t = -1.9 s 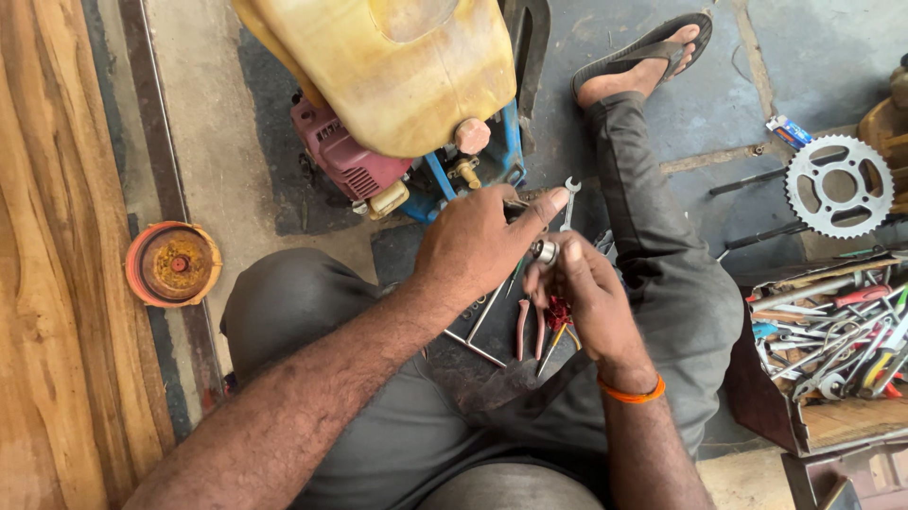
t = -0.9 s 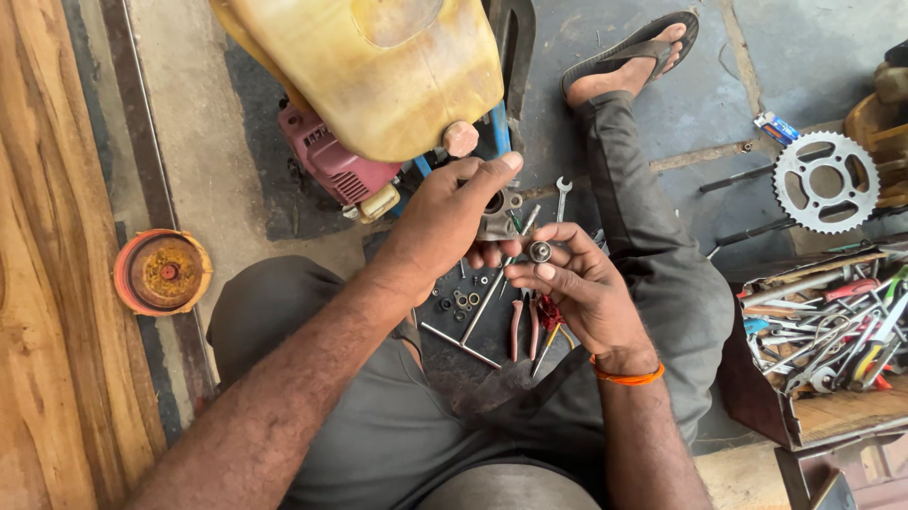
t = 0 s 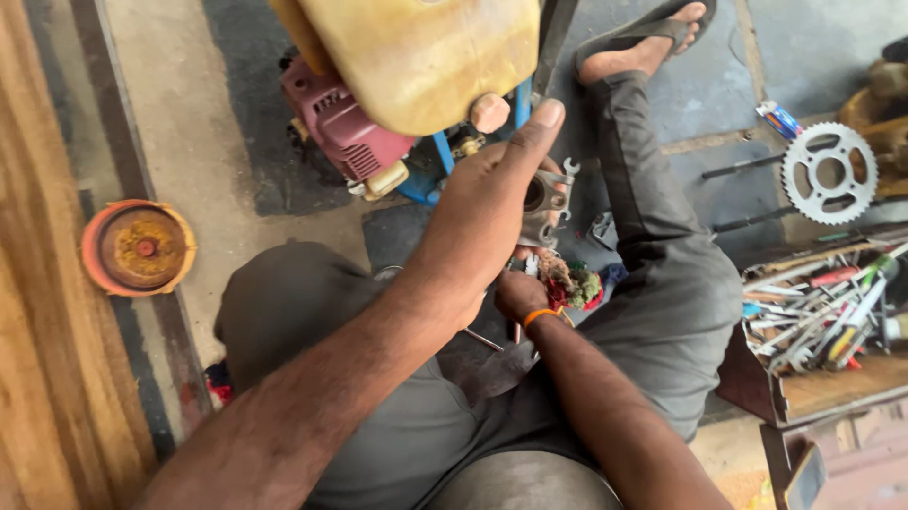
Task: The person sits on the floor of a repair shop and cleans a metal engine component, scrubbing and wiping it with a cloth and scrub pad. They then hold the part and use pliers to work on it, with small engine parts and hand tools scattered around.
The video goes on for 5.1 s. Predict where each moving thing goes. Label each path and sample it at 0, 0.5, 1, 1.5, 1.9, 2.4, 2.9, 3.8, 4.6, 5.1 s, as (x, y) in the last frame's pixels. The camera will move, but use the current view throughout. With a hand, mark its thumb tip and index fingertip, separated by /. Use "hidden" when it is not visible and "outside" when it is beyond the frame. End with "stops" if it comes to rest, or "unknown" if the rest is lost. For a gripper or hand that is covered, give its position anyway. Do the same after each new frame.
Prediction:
metal pump housing: (539, 207) (524, 207) (508, 202) (516, 207) (534, 212) (541, 208) (576, 198) (595, 112) (529, 187) (518, 168)
red, green and brown cleaning rag: (567, 280) (575, 281) (550, 284) (573, 247) (670, 285) (690, 255) (715, 348) (733, 120) (646, 42) (619, 91)
left hand: (549, 114)/(556, 187) (527, 114)/(540, 191) (516, 113)/(526, 173) (527, 131)/(536, 179) (547, 140)/(554, 182) (588, 202)/(581, 212) (624, 190)/(614, 202) (644, 121)/(632, 105) (561, 122)/(546, 184) (559, 182)/(563, 128)
right hand: (497, 284)/(495, 275) (509, 262)/(517, 268) (538, 234)/(550, 232) (588, 184)/(577, 180) (588, 241)/(601, 225) (591, 215)/(594, 199) (634, 221)/(643, 187) (660, 128)/(669, 104) (597, 170)/(598, 135) (590, 163)/(568, 185)

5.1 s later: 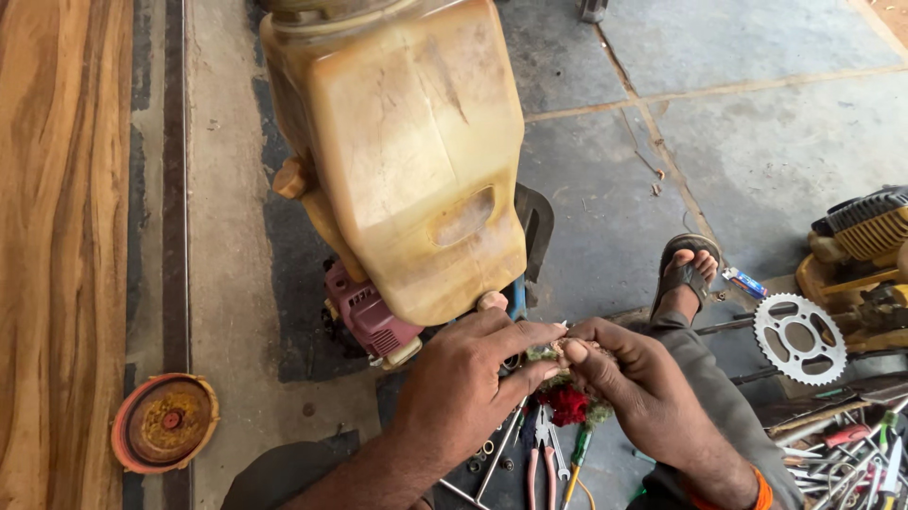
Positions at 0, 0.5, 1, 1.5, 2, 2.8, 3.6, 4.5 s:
metal pump housing: (516, 363) (530, 361) (529, 361) (541, 392) (539, 376) (525, 362) (524, 360) (520, 350)
red, green and brown cleaning rag: (570, 382) (591, 380) (607, 372) (620, 369) (598, 372) (577, 389) (595, 377) (577, 373)
left hand: (551, 376)/(550, 330) (563, 357)/(554, 356) (569, 348)/(556, 361) (569, 351)/(577, 367) (566, 344)/(556, 381) (561, 351)/(548, 344) (518, 293)/(542, 333) (508, 289)/(527, 309)
right hand: (578, 352)/(562, 368) (576, 367)/(566, 351) (589, 365)/(582, 352) (592, 370)/(591, 347) (575, 368)/(570, 352) (573, 342)/(551, 366) (582, 366)/(576, 341) (557, 389)/(549, 351)

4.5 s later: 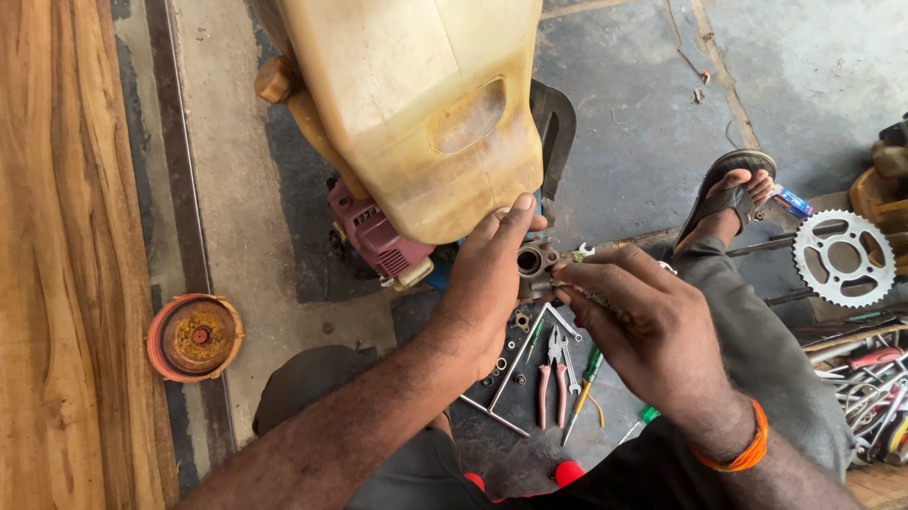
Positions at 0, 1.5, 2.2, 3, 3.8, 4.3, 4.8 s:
metal pump housing: (533, 268) (550, 274) (551, 278) (539, 272) (551, 271) (573, 277) (579, 260)
red, green and brown cleaning rag: (593, 290) (597, 307) (579, 289) (569, 270) (578, 322) (566, 374) (615, 293)
left hand: (522, 202)/(543, 225) (569, 236)/(568, 240) (551, 227)/(561, 254) (532, 207)/(548, 235) (562, 225)/(562, 252) (579, 244)/(596, 222) (585, 220)/(557, 249)
right hand: (570, 307)/(563, 268) (582, 315)/(586, 279) (557, 310)/(570, 281) (549, 308)/(549, 287) (557, 301)/(571, 303) (577, 295)/(547, 280) (614, 284)/(612, 251)

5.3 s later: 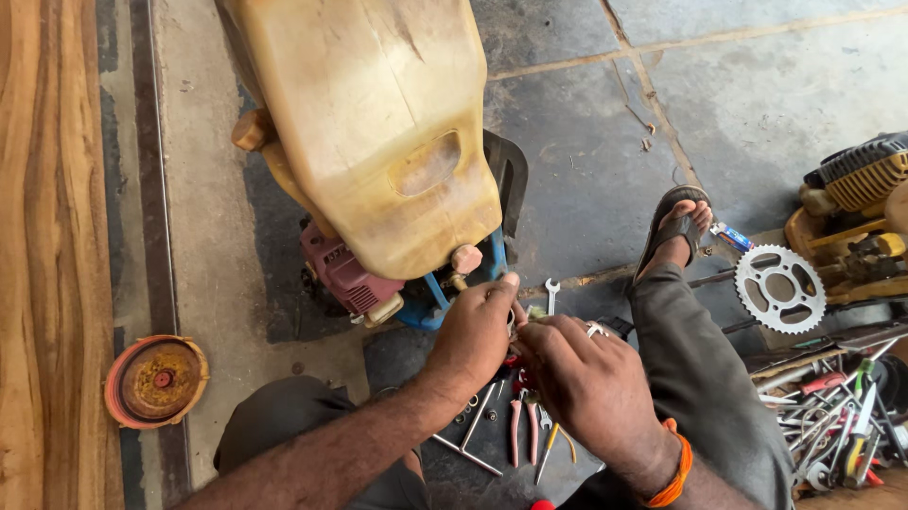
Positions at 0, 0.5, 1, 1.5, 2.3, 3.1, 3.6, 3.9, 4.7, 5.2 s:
metal pump housing: (514, 326) (525, 330) (528, 327) (545, 285) (524, 317) (529, 335) (539, 336) (544, 312) (512, 337) (512, 329)
red, green and brown cleaning rag: (526, 357) (544, 372) (542, 414) (568, 331) (557, 323) (531, 409) (539, 401) (542, 371) (517, 374) (522, 401)
left hand: (512, 276)/(517, 323) (511, 267)/(518, 307) (517, 270)/(526, 294) (515, 282)/(538, 253) (523, 274)/(523, 314) (533, 302)/(536, 264) (544, 310)/(537, 315) (538, 292)/(549, 276) (511, 272)/(519, 329) (498, 254)/(506, 309)
right hand: (526, 366)/(525, 334) (532, 334)/(536, 343) (542, 330)/(525, 347) (554, 315)/(547, 265) (533, 350)/(540, 322) (535, 351)/(508, 323) (535, 343)/(513, 336) (569, 315)/(542, 286) (520, 356)/(535, 339) (522, 340)/(520, 354)

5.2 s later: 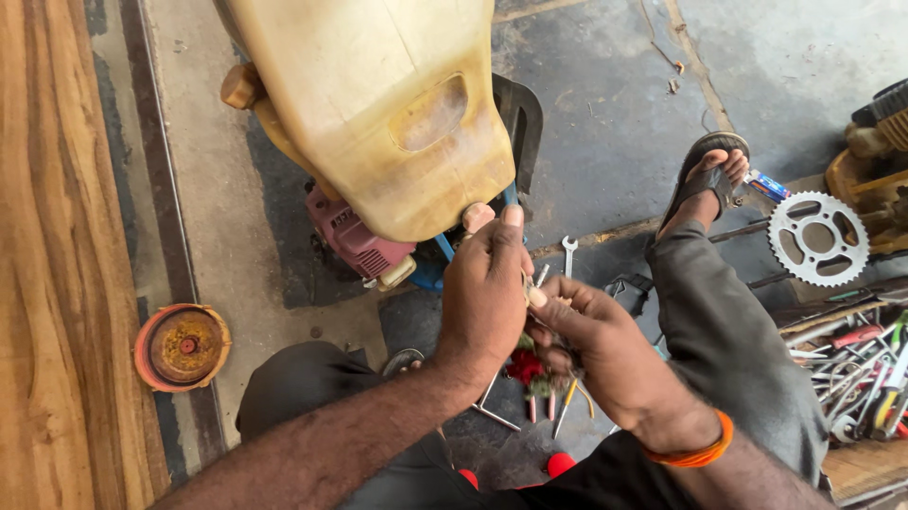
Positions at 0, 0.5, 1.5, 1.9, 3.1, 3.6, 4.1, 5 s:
metal pump housing: (528, 289) (546, 296) (530, 264) (550, 259) (565, 244) (532, 284) (533, 273) (545, 269)
red, green and brown cleaning rag: (539, 361) (556, 356) (584, 269) (574, 308) (570, 309) (557, 288) (555, 324) (563, 332)
left hand: (512, 211)/(521, 268) (537, 231)/(557, 230) (543, 227)/(530, 253) (554, 231)/(552, 254) (525, 210)/(551, 208) (544, 231)/(539, 291) (525, 217)/(543, 270) (524, 230)/(555, 183)
right hand: (538, 300)/(537, 315) (557, 301)/(527, 265) (538, 306)/(554, 259) (552, 294)/(565, 285) (594, 261)/(573, 240) (540, 321)/(551, 294) (541, 291)/(549, 303) (576, 278)/(548, 248)

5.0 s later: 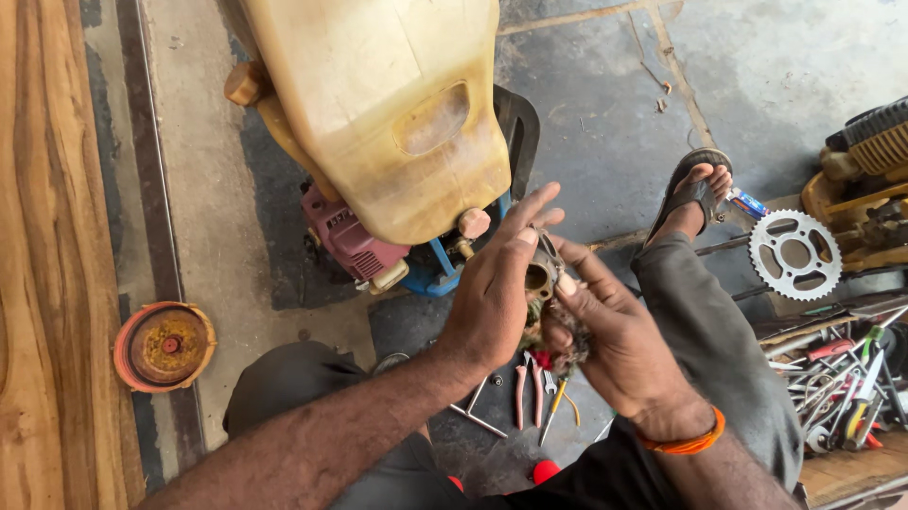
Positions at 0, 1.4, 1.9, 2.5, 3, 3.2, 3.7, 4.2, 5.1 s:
metal pump housing: (539, 275) (544, 260) (549, 251) (532, 293) (530, 298) (531, 288) (543, 283) (567, 257) (539, 274)
red, green and brown cleaning rag: (555, 337) (571, 309) (538, 365) (611, 282) (543, 316) (555, 312) (526, 373) (582, 314) (581, 302)
left hand: (520, 236)/(550, 192) (536, 228)/(551, 259) (543, 226)/(558, 235) (545, 226)/(545, 293) (533, 236)/(537, 285) (532, 227)/(530, 276) (536, 222)/(545, 251) (545, 248)/(553, 243) (564, 251)/(554, 276)
right hand: (569, 284)/(542, 255) (550, 296)/(570, 283) (568, 274)/(540, 280) (547, 328)/(543, 291) (534, 323)/(550, 308) (531, 303)/(543, 313) (553, 294)/(526, 281) (567, 293)/(579, 248) (558, 313)/(588, 265)

